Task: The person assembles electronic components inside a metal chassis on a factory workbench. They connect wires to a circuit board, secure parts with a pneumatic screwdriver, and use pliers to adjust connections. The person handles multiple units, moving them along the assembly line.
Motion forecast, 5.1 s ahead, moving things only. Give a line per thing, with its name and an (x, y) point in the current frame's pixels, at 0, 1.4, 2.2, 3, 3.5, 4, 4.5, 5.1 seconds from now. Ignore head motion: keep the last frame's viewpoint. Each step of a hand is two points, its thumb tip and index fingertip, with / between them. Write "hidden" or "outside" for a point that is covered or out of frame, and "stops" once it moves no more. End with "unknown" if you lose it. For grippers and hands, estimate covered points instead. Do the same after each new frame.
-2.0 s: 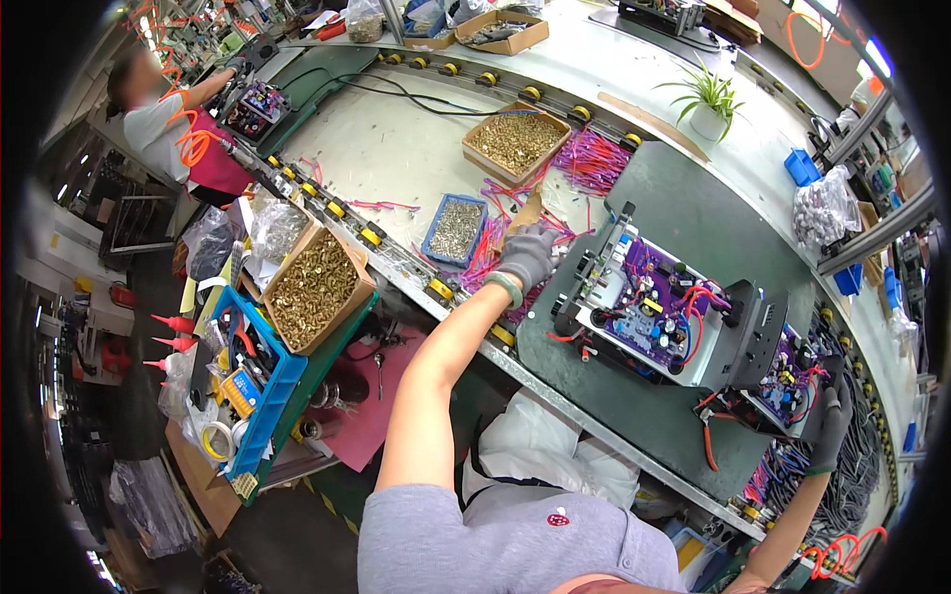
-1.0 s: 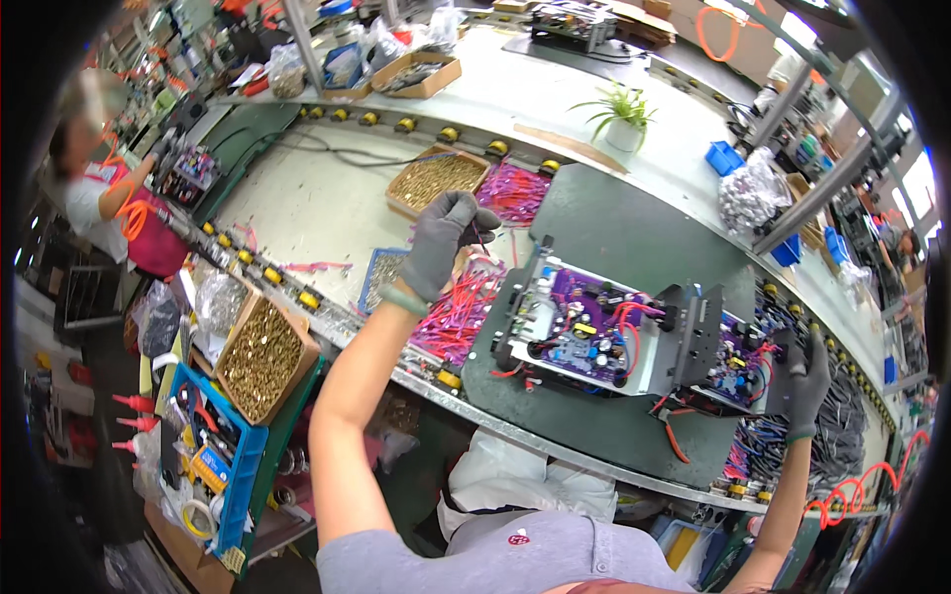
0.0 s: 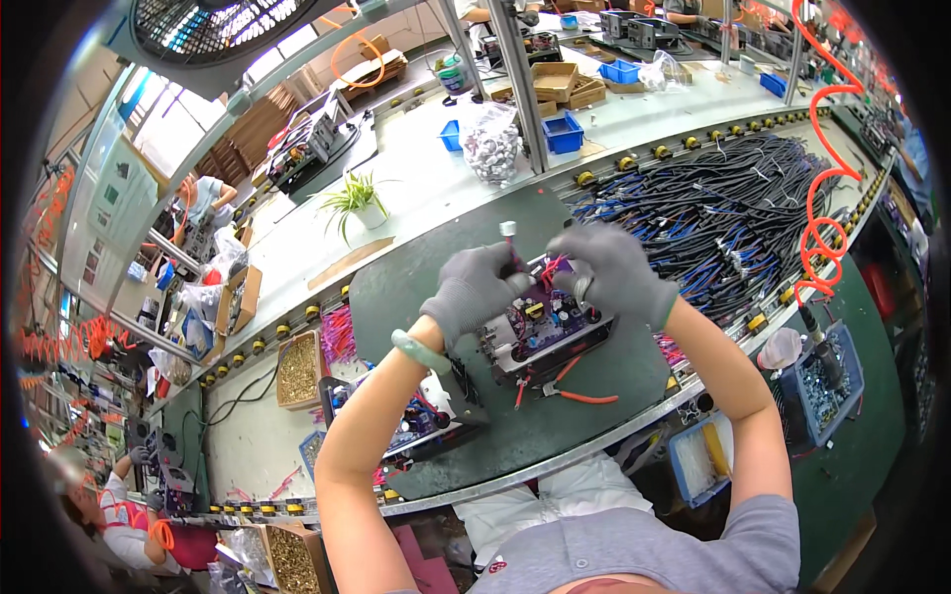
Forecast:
black power cable: hidden hidden hidden hidden (708, 282) (621, 312) (599, 340) (598, 348)
left hand: (525, 280)/(517, 269) (483, 282)/(485, 274) (470, 311)/(456, 314) (456, 304)/(450, 298) (439, 294)/(439, 273) (321, 375)/(322, 354) (409, 388)/(403, 366) (458, 399)/(452, 397)
right hand: (558, 267)/(562, 250) (534, 267)/(527, 256) (505, 293)/(499, 289) (544, 346)/(531, 324) (717, 299)/(713, 295) (607, 297)/(601, 275) (491, 377)/(469, 368) (496, 385)/(490, 375)

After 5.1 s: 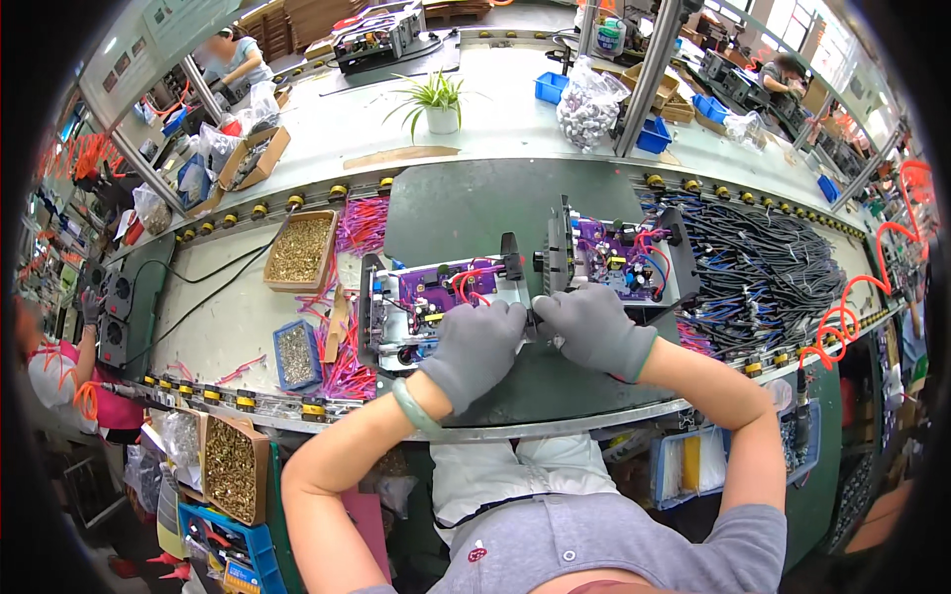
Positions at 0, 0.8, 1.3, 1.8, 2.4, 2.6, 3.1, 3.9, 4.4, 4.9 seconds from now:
black power cable: hidden hidden hidden hidden hidden hidden hidden hidden (742, 303) (683, 263)
left hand: (512, 329)/(507, 325) (493, 262)/(492, 262) (497, 273)/(492, 271) (484, 284)/(480, 284) (493, 272)/(486, 271) (498, 273)/(502, 265) (487, 284)/(480, 284) (421, 297)/(423, 268) (412, 276)/(415, 253) (587, 232)/(604, 209)
right hand: (553, 328)/(552, 315) (516, 269)/(492, 222) (519, 270)/(513, 251) (515, 290)/(526, 244) (512, 269)/(512, 248) (517, 266)/(520, 254) (509, 301)/(527, 251) (734, 290)/(729, 286) (729, 329)/(732, 321) (690, 273)/(692, 257)

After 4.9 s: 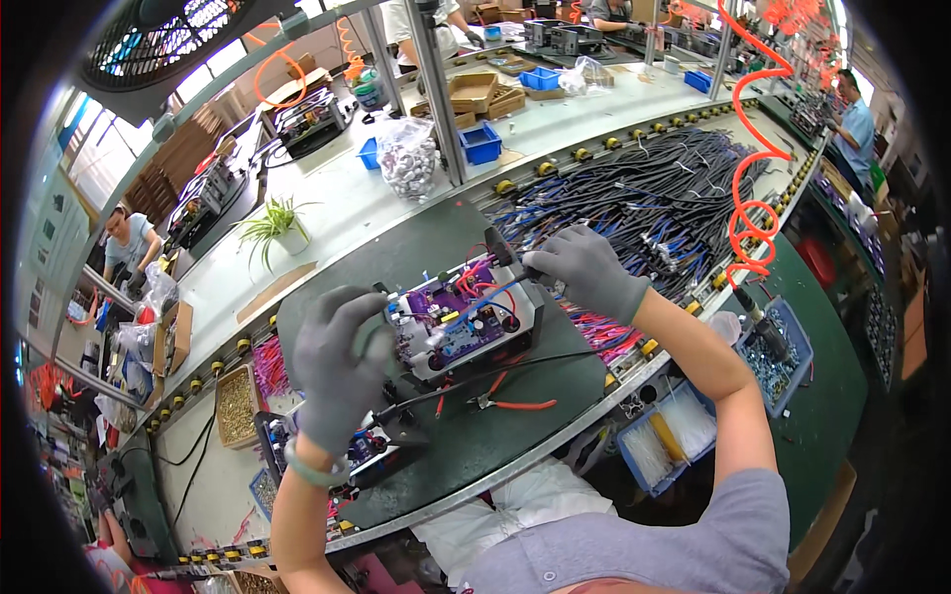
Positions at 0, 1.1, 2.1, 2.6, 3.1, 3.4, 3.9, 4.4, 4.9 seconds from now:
black power cable: (528, 273) (548, 277) hidden hidden hidden hidden hidden hidden hidden
left hand: (375, 330)/(378, 301) (438, 313)/(435, 304) (477, 279)/(469, 276) (478, 276)/(468, 279) (485, 282)/(477, 281) (485, 270)/(474, 275) (481, 268)/(473, 265) (477, 277)/(469, 275) (474, 280)/(470, 275)
right hand: (542, 278)/(533, 264) (569, 290)/(557, 246) (502, 263)/(503, 241) (505, 267)/(501, 250) (506, 268)/(499, 248) (506, 259)/(497, 230) (502, 258)/(497, 242) stops

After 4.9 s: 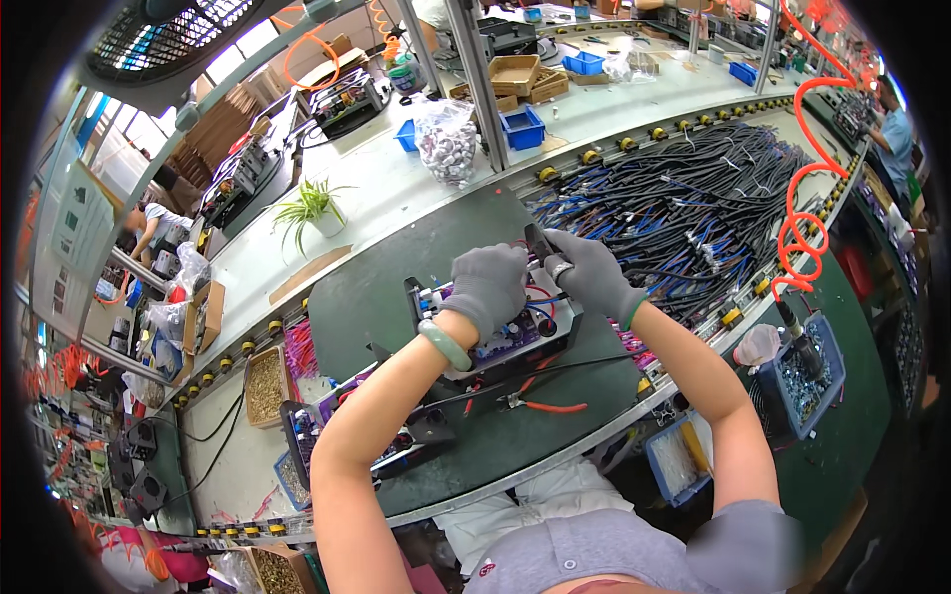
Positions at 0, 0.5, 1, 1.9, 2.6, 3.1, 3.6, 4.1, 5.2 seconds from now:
metal chassis with purple circuit board: (364, 420) (364, 420) (369, 409) (381, 402) (374, 414) stops
metal chassis with purple circuit board: (498, 319) (495, 314) (484, 299) (499, 316) stops
pneumatic screwdriver: (802, 342) (802, 342) (802, 342) (802, 342) (802, 342) (802, 342) (802, 342) (808, 332) (520, 394)
left hand: (514, 274)/(510, 268) (342, 344)/(343, 302) (355, 456)/(324, 424) (338, 421)/(348, 426) (295, 569)/(279, 568) (300, 559)/(287, 552) (294, 469)/(288, 461) (281, 441)/(286, 437) (449, 454)/(464, 459)
right hand: (551, 257)/(541, 237) (554, 248)/(549, 226) (503, 314)/(480, 289) (483, 274)/(491, 266) (642, 292)/(638, 276) (601, 253)/(585, 223) (817, 304)/(819, 274) (798, 332)/(809, 316) (486, 428)/(484, 375)

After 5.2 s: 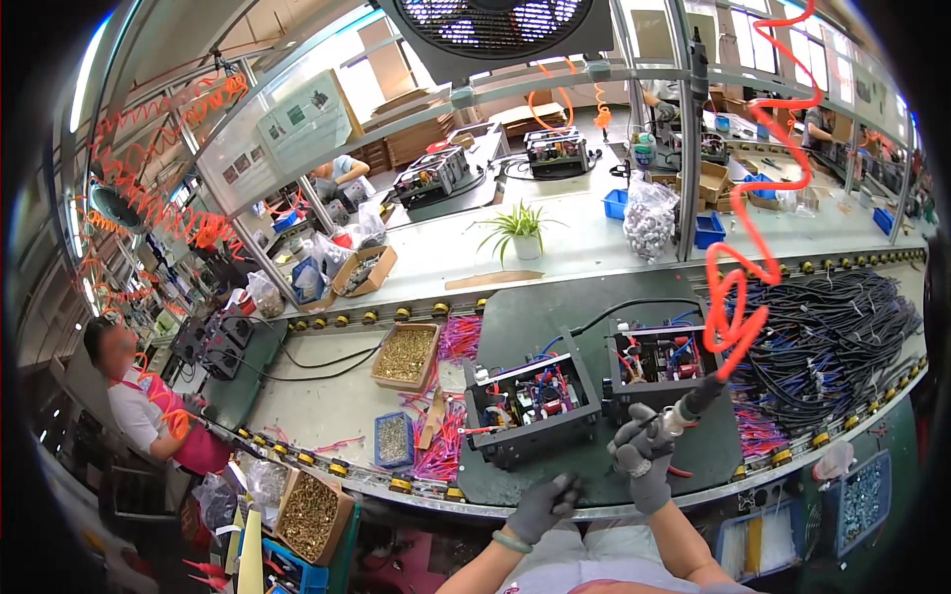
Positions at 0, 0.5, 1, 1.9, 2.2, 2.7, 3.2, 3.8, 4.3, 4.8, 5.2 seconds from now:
pneumatic screwdriver: (661, 429) (675, 455) (621, 402) (584, 357) (586, 355) (602, 343) (571, 332) (500, 335) (537, 315) (637, 435) (636, 442)
brass screw: hidden (590, 458) (521, 462) (529, 453) (529, 451) (525, 432) hidden hidden hidden hidden hidden
left hand: (564, 471)/(574, 480) (571, 450)/(584, 463) (521, 455)/(558, 469) (499, 412)/(489, 411) (498, 407)/(497, 406) (504, 403)/(504, 397) (504, 405)/(505, 399) (507, 401)/(492, 401) (433, 387)/(443, 381) (542, 474)/(558, 480) (536, 463)/(555, 470)
right hand: (624, 448)/(635, 408) (636, 470)/(649, 402) (613, 409)/(607, 366) (575, 352)/(560, 343) (574, 352)/(560, 343) (589, 342)/(572, 325) (534, 339)/(547, 313) (478, 353)/(485, 335) (496, 344)/(502, 317) (599, 459)/(605, 406) (608, 475)/(599, 420)

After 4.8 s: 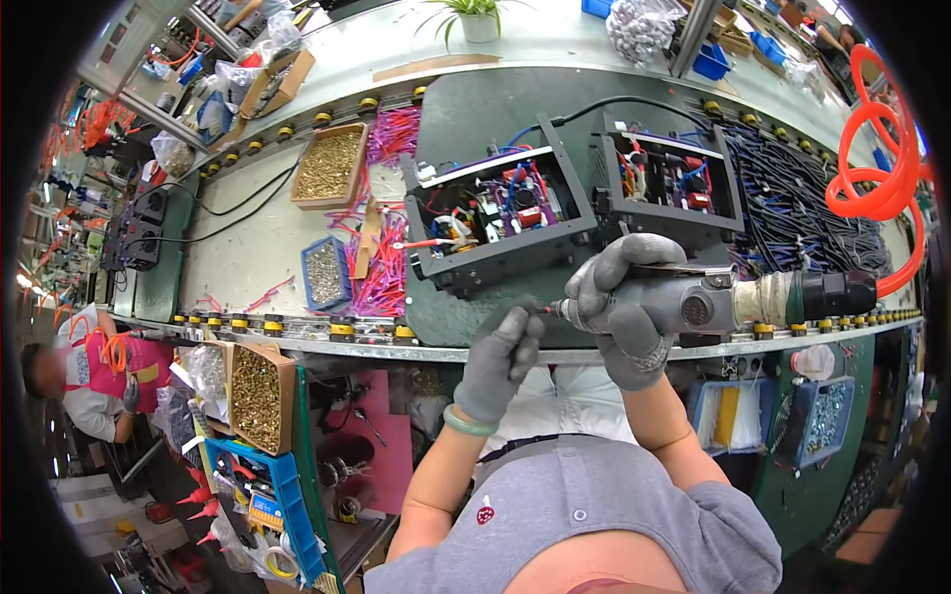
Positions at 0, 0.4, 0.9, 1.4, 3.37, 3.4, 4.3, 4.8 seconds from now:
pneumatic screwdriver: (691, 301) (689, 313) (720, 290) (731, 276) (492, 174) (485, 173) (760, 240) (815, 287)
brass screw: (535, 309) (538, 314) (527, 295) (547, 292) hidden hidden hidden hidden
left hand: (517, 312)/(536, 319) (509, 297)/(535, 309) (449, 295)/(479, 293) (481, 208)/(461, 211) (488, 255)/(478, 236) (487, 257)/(476, 238) (493, 172)/(485, 161) (433, 225)/(451, 206)
right hand: (631, 328)/(631, 238) (642, 354)/(626, 261) (711, 303)/(694, 207) (718, 281)/(710, 203) (446, 225)/(444, 178) (450, 228)/(446, 180) (711, 252)/(708, 183) (789, 297)/(777, 216)

